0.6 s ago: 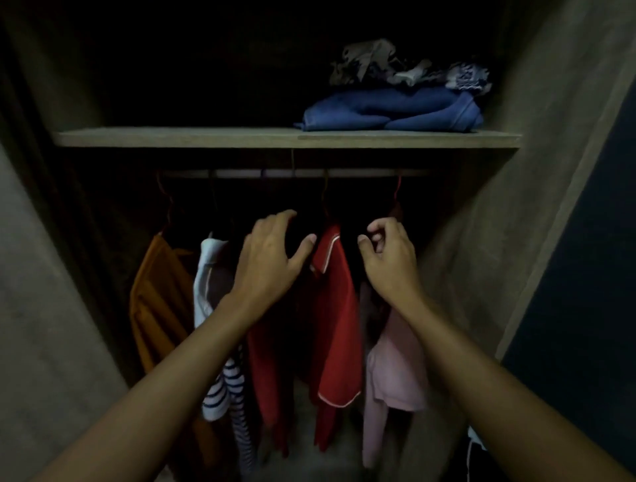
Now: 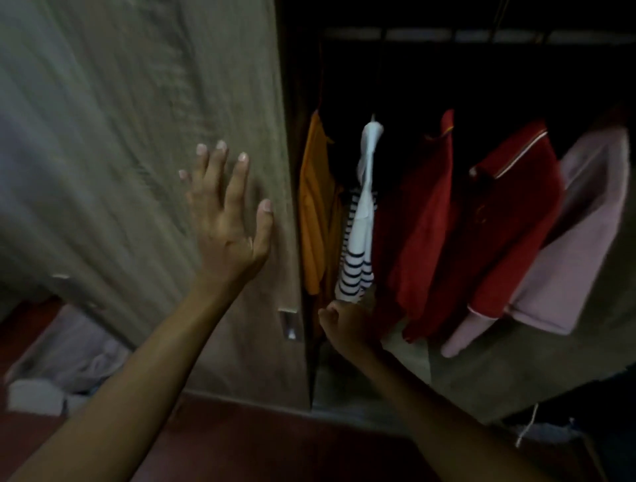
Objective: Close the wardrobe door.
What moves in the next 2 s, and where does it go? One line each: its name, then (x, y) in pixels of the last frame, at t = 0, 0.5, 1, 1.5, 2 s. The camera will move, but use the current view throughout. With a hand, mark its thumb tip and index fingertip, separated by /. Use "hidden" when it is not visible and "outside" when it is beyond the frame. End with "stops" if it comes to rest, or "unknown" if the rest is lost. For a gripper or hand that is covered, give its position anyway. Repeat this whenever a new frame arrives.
wooden sliding wardrobe door: (169, 214) (178, 225) (222, 227) (348, 233) (427, 235)
right hand: (322, 308)/(334, 325) (290, 322)/(299, 340) (329, 328)/(337, 342) (470, 353)/(467, 361) (574, 372)/(566, 377)

